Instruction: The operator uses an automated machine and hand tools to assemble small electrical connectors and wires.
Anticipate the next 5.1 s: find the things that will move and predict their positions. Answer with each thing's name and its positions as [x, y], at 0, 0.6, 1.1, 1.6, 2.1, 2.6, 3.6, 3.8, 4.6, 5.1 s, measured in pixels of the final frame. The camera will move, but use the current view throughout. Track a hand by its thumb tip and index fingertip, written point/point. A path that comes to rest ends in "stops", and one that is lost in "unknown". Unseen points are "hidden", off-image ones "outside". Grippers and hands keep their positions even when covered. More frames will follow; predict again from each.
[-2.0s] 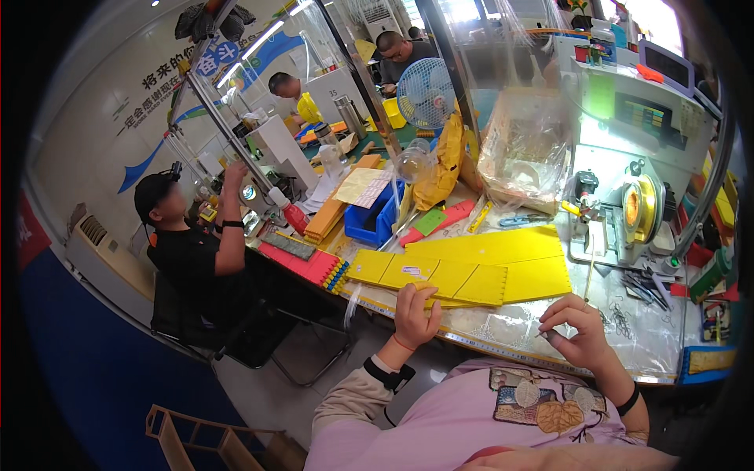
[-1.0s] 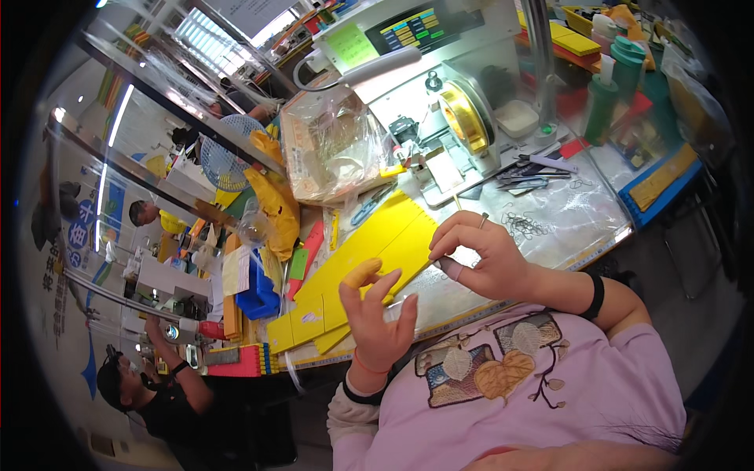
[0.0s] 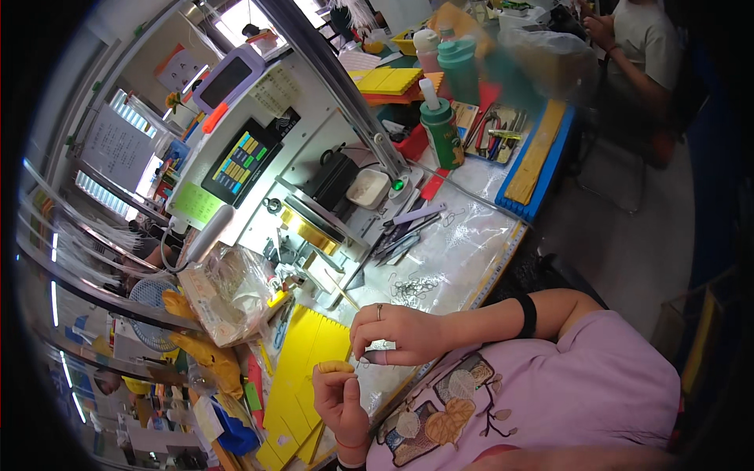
metal thread snips: [402, 244] [382, 260] [388, 267] [373, 352] [375, 353] [384, 350] [259, 369] [265, 370] [312, 356] [373, 292]
left hand: [351, 378]/[349, 378] [335, 369]/[337, 366] [332, 374]/[334, 370] [357, 374]/[357, 373] [372, 377]/[369, 373] [369, 382]/[368, 381] [271, 455]/[274, 451] [264, 459]/[268, 457] [202, 462]/[209, 460] [167, 264]/[163, 264]
right hand: [370, 360]/[367, 354] [395, 271]/[384, 262] [403, 273]/[390, 266] [384, 352]/[391, 360] [384, 352]/[394, 359] [389, 361]/[387, 359] [277, 372]/[274, 368] [275, 369]/[270, 366] [317, 375]/[319, 372] [375, 306]/[358, 301]

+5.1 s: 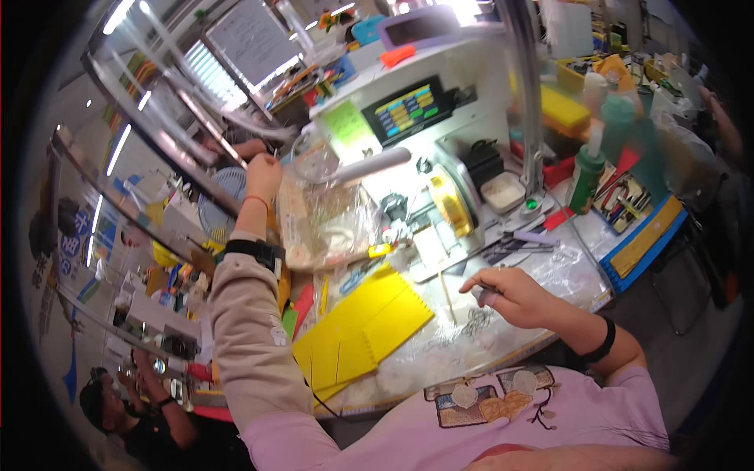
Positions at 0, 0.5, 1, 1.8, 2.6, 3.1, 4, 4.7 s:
metal thread snips: [487, 291] [534, 254] [502, 281] [470, 290] hidden hidden hidden hidden
left hand: [272, 165]/[266, 163] [286, 170]/[276, 169] [296, 292]/[301, 278] [210, 416]/[200, 409] [173, 363]/[168, 356] [192, 198]/[163, 173] [151, 123]/[151, 131] [150, 119]/[159, 118]
right hand: [477, 302]/[463, 291] [541, 270]/[532, 245] [513, 289]/[494, 272] [492, 292]/[463, 280] [469, 323]/[451, 306] [484, 332]/[470, 318] [379, 299]/[356, 291] [203, 160]/[198, 143]

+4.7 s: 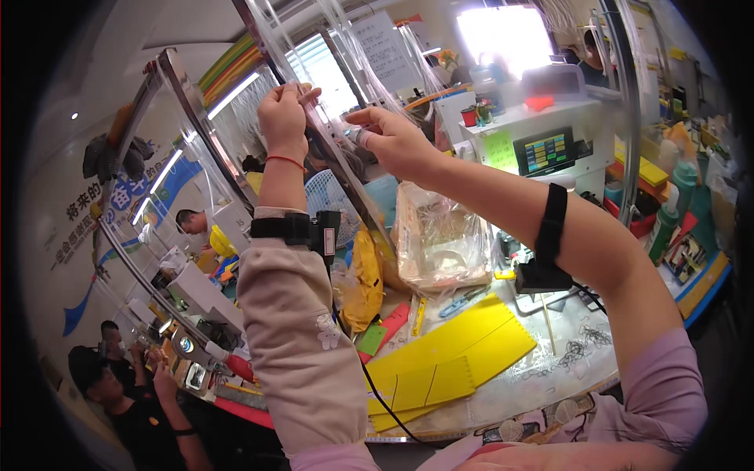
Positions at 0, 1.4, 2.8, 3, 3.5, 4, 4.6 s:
left hand: [293, 79]/[300, 83] [308, 70]/[330, 69] [283, 76]/[305, 77] [283, 72]/[305, 74] [301, 72]/[289, 94] [285, 95]/[298, 103] [309, 226]/[297, 203]
right hand: [358, 135]/[349, 120] [334, 118]/[330, 120] [338, 126]/[329, 128] [333, 126]/[318, 124] [347, 122]/[340, 117] [463, 353]/[461, 343] [541, 351]/[539, 341]

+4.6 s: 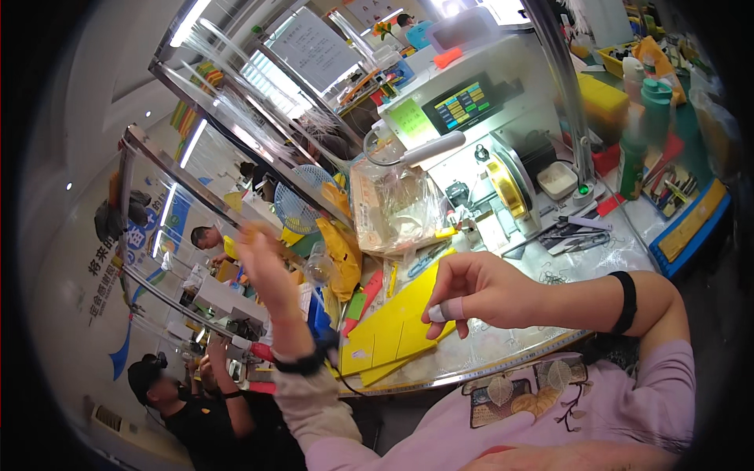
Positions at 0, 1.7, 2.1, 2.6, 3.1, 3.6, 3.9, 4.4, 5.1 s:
left hand: [258, 235]/[250, 218] [492, 312]/[500, 308] [452, 415]/[484, 392] [491, 300]/[504, 292] [493, 293]/[505, 287] [494, 297]/[505, 289] stops
right hand: [438, 313]/[437, 304] [586, 280]/[575, 274] [665, 257]/[639, 260] [480, 115]/[475, 108] [476, 119]/[470, 114] [480, 128]/[473, 127] [483, 128]/[476, 127] [487, 124]/[481, 120] [508, 105]/[501, 99]

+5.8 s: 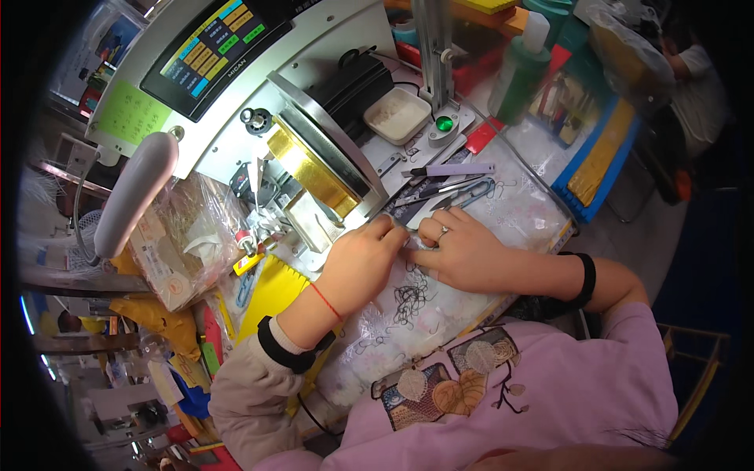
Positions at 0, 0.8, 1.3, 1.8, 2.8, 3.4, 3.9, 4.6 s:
yellow machine lever: [249, 263] [249, 263] [249, 263] [249, 263] [265, 254] [259, 262] stops
left hand: [393, 254]/[399, 238] [389, 264]/[383, 261] [285, 227]/[250, 213] [219, 242]/[224, 240] [277, 278]/[253, 273] [239, 238]/[236, 211] [284, 247]/[267, 214] [289, 237]/[264, 195]
right hand: [431, 268]/[419, 261] [416, 261]/[404, 244] [314, 284]/[305, 278] [277, 205]/[277, 205] [279, 210]/[282, 210] [415, 376]/[343, 329] [520, 391]/[487, 399] [342, 138]/[331, 132]

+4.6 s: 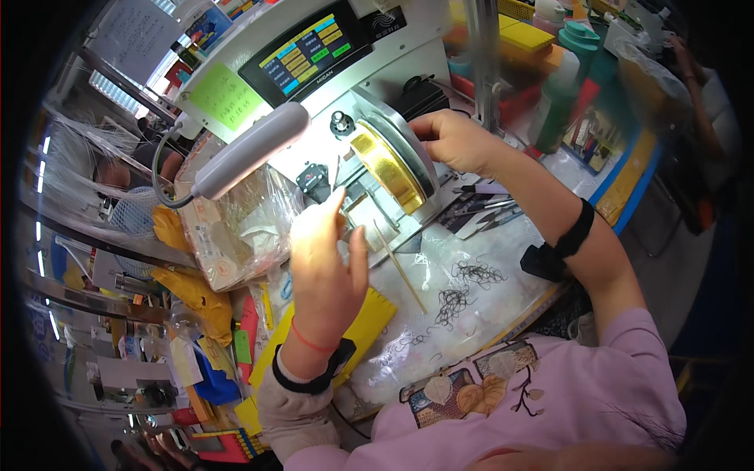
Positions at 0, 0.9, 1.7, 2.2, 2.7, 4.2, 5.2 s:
left hand: [356, 230]/[340, 189] [299, 235]/[300, 243] [307, 242]/[307, 249] [301, 243]/[302, 247] [296, 237]/[297, 225] [303, 206]/[312, 212] [289, 188]/[301, 195]
right hand: [405, 154]/[394, 149] [478, 105]/[475, 103] [501, 90]/[501, 85] [498, 95]/[496, 96] [375, 266]/[365, 223] [421, 287]/[411, 281] [427, 289]/[414, 276]

